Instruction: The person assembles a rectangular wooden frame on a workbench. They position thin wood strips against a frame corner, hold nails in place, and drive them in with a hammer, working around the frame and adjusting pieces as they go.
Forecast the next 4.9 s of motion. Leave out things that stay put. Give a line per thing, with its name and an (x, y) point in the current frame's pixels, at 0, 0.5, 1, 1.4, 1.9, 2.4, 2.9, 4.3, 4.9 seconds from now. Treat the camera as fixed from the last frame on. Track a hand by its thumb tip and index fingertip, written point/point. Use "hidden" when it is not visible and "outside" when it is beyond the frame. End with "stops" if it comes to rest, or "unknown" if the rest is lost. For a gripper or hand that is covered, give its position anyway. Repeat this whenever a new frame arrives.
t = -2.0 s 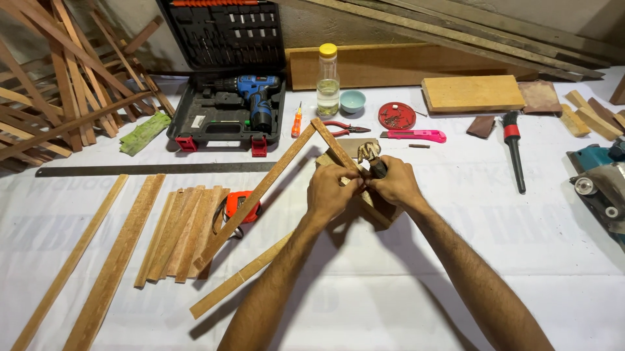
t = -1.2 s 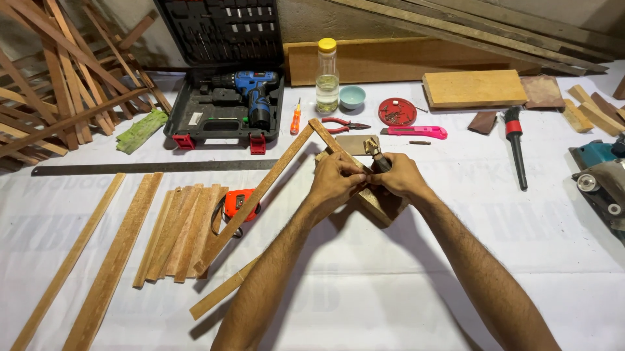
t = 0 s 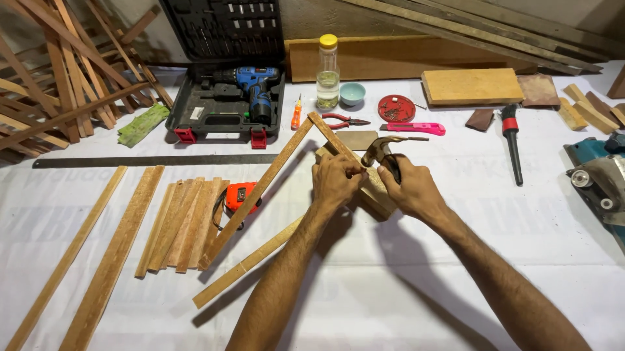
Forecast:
claw hammer with black handle: (387, 159) (400, 155) (420, 165) (411, 172) (431, 185) (431, 185) (431, 185) (431, 185) (418, 178)
frame of thin wood strips: (332, 138) (335, 139) (336, 146) (334, 146) (334, 143) (343, 144) (346, 141) (349, 140) (347, 148)
thick wooden block: (372, 190) (372, 190) (372, 190) (372, 190) (377, 177) (370, 197) (376, 203) stops
left hand: (367, 176)/(362, 174) (368, 176)/(364, 170) (363, 182)/(361, 168) (360, 183)/(358, 169) (356, 183)/(355, 171) (365, 181)/(364, 168) (368, 184)/(369, 170) (371, 172)/(366, 167) (366, 176)/(362, 172)
right hand: (381, 169)/(391, 169) (390, 163)/(402, 157) (413, 175)/(428, 169) (403, 181)/(420, 169) (375, 201)/(398, 176) (365, 209)/(395, 204) (377, 177)/(377, 172) (377, 176)/(379, 175) (407, 183)/(417, 172)

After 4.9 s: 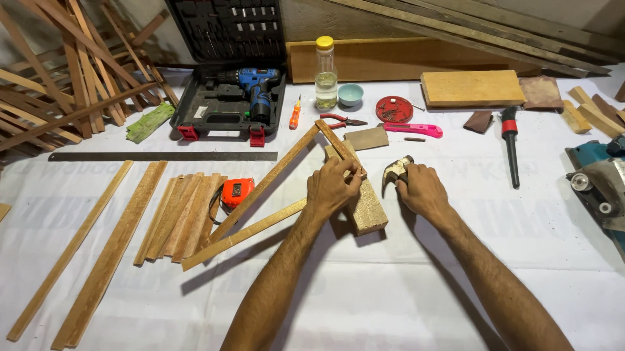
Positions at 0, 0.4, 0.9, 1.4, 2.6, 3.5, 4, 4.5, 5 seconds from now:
claw hammer with black handle: (404, 176) (399, 154) (380, 163) (384, 162) (390, 153) (390, 153) (386, 160) (390, 150) (385, 161)
right hand: (398, 183)/(409, 172) (389, 167)/(395, 151) (379, 174)/(384, 164) (382, 171)/(390, 152) (387, 163)/(394, 148) (386, 164)/(390, 153) (382, 169)/(386, 166) (385, 162)/(390, 145) (381, 169)/(384, 162)

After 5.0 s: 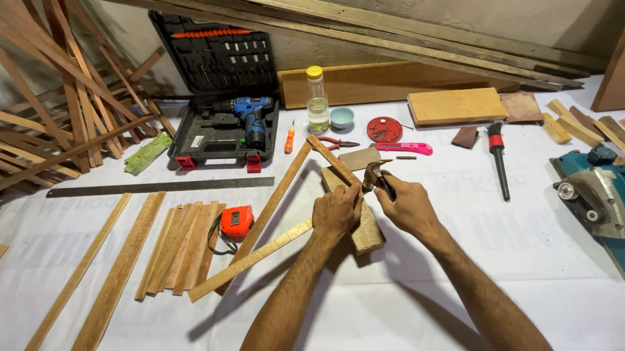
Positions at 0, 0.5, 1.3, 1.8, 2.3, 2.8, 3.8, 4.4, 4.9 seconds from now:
claw hammer with black handle: (381, 182) (382, 180) (391, 178) (400, 187) (403, 196) stops
frame of thin wood strips: (335, 163) (335, 164) (337, 166) (335, 168) (335, 171) (332, 169) (345, 151) (386, 161) (398, 163)
left hand: (361, 194)/(356, 188) (362, 196)/(356, 190) (361, 193)/(354, 189) (364, 194)/(355, 191) (364, 196)/(357, 192) (362, 196)/(354, 194) (288, 196)/(278, 184) (315, 182)/(311, 167) (320, 182)/(317, 170)
right hand: (378, 190)/(380, 182) (379, 190)/(384, 178) (386, 187)/(390, 172) (395, 200)/(402, 185) (365, 190)/(366, 186) (367, 191)/(368, 189) (382, 167)/(380, 176) (406, 188)/(409, 184) (422, 192)/(434, 180)

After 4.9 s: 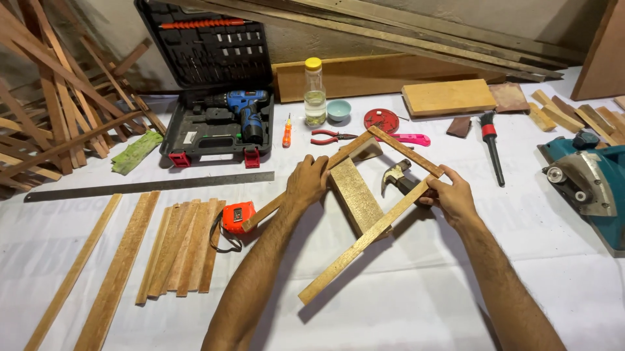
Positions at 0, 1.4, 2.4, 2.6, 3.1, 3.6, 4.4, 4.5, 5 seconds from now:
frame of thin wood strips: (406, 151) (476, 148) (499, 151) (493, 150) (485, 156) (485, 184) (488, 177) stops
thick wooden block: (358, 199) (358, 199) (378, 195) (365, 182) (343, 178) (334, 180) (336, 180) (336, 179) (340, 173)
left hand: (330, 173)/(326, 161) (337, 175)/(332, 163) (392, 200)/(358, 160) (401, 215)/(373, 179) (364, 228)/(362, 196) (348, 200)/(333, 172) (329, 161)/(318, 149) (328, 161)/(317, 149) (360, 171)/(351, 146)
right hand: (430, 178)/(440, 166) (433, 208)/(426, 194) (412, 195)/(410, 177) (412, 214)/(406, 186) (427, 209)/(431, 197) (403, 202)/(409, 187) (355, 160)/(347, 148) (354, 160)/(346, 149) (401, 179)/(409, 171)

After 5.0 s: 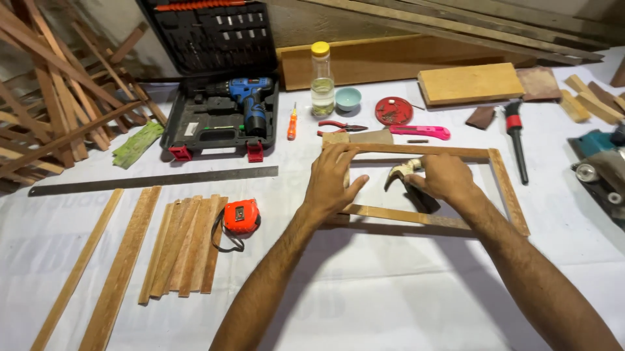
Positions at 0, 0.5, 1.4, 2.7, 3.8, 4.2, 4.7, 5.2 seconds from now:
claw hammer with black handle: (414, 185) (410, 175) (206, 212) (293, 184) (281, 188) stops
frame of thin wood strips: (509, 191) (349, 193) stops
orange tape measure: (241, 216) (241, 216) (241, 216) (241, 216) (249, 238) (245, 227) (244, 233) (244, 233)
short pale wood strip: hidden hidden hidden hidden hidden (174, 216) (186, 226) (201, 226)
left hand: (362, 174)/(353, 147) (381, 226)/(371, 202) (126, 253)/(118, 249) (215, 236)/(208, 226) (236, 271)/(223, 232) (189, 237)/(181, 227) (162, 228)/(168, 224) (186, 233)/(188, 223)
right hand: (407, 180)/(416, 170) (413, 186)/(417, 177) (195, 233)/(193, 217) (282, 197)/(293, 180) (254, 260)/(246, 224) (245, 251)/(242, 212) (198, 223)/(204, 203) (185, 217)/(195, 221)

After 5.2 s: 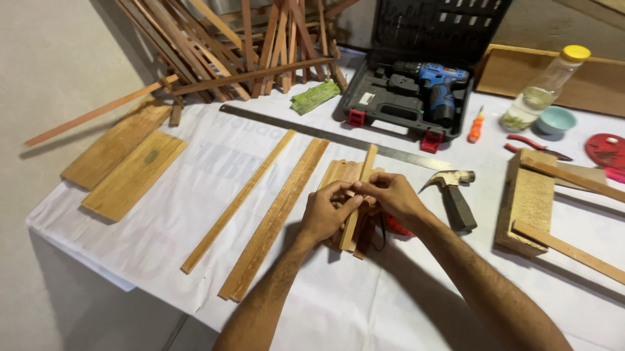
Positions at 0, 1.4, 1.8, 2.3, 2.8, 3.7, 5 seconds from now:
short pale wood strip: (359, 197) (506, 203) (514, 203) (524, 208) (512, 221) stops
left hand: (359, 198)/(357, 190) (521, 256)/(517, 210) (524, 251)/(516, 208) (547, 240)/(538, 220) (608, 195)/(603, 184) (591, 169)/(583, 164) (487, 181)/(487, 175)
right hand: (360, 184)/(361, 191) (526, 190)/(521, 195) (533, 192)/(527, 200) (571, 227)/(574, 227) outside (595, 166)/(595, 164) (495, 202)/(497, 198)

